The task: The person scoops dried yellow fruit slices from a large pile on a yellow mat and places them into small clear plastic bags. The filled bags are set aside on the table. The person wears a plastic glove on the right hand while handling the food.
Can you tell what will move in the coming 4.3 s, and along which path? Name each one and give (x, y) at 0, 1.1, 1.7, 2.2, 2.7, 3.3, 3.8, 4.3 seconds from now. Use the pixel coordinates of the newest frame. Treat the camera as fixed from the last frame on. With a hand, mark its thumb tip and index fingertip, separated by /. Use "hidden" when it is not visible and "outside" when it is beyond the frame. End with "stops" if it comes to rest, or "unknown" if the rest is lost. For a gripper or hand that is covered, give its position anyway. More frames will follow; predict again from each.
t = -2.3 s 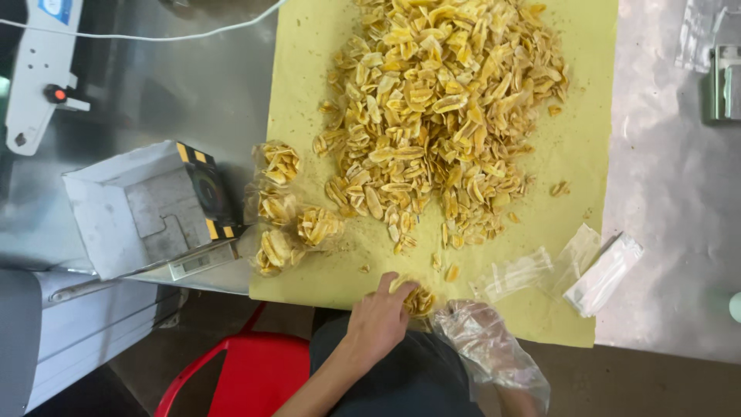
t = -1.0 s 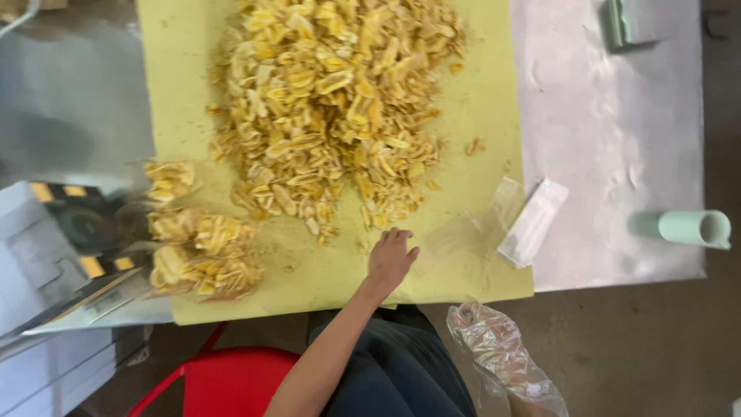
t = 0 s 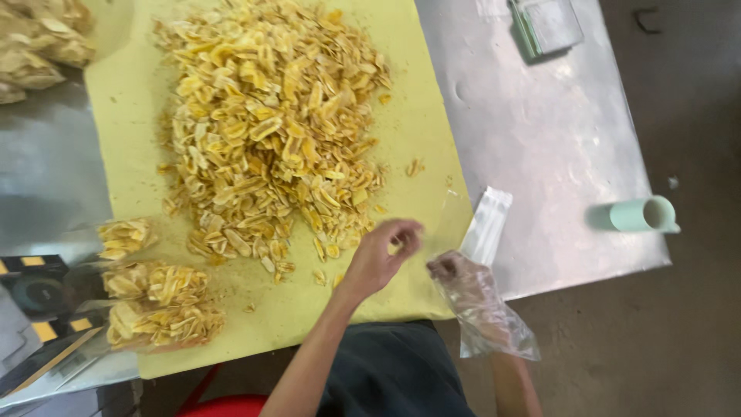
empty clear plastic bag: (431, 249) (449, 288) (444, 303) (448, 302) (443, 283) (436, 256) (454, 248) (448, 252)
left hand: (411, 248)/(410, 234) (421, 271)/(426, 267) (436, 301)/(431, 302) (437, 268)/(418, 249) (417, 271)/(425, 265) (408, 278)/(420, 228) (455, 307)/(471, 286) (427, 262)/(416, 261)
right hand: (432, 266)/(436, 262) (460, 269)/(455, 270) (446, 273)/(441, 286) (439, 294)/(451, 274) (454, 301)/(445, 285) (446, 297)/(443, 268) (465, 270)/(448, 251) (435, 277)/(422, 250)

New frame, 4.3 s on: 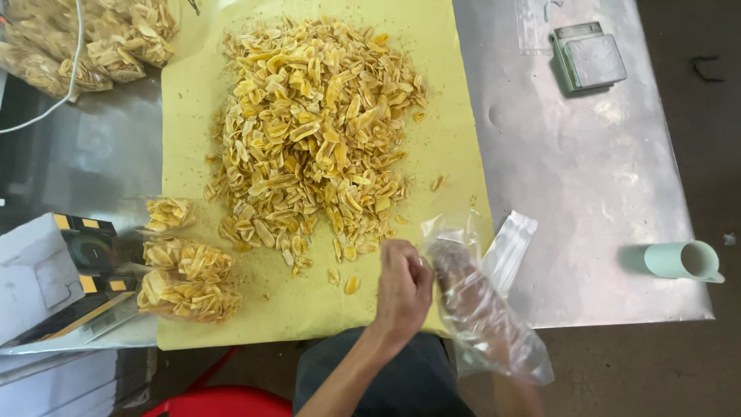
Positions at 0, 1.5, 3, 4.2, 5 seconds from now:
empty clear plastic bag: (454, 257) (487, 245) (381, 176) (335, 166) (429, 155)
handful of dried yellow slices: hidden hidden (360, 165) (317, 163) (304, 177)
left hand: (430, 260)/(419, 257) (482, 360)/(495, 350) (299, 245)/(297, 245) (320, 189)/(304, 154) (302, 197)/(298, 164)
right hand: (438, 278)/(428, 250) (497, 272)/(490, 240) (360, 175)/(351, 143) (307, 177)/(309, 149) (405, 135)/(429, 121)

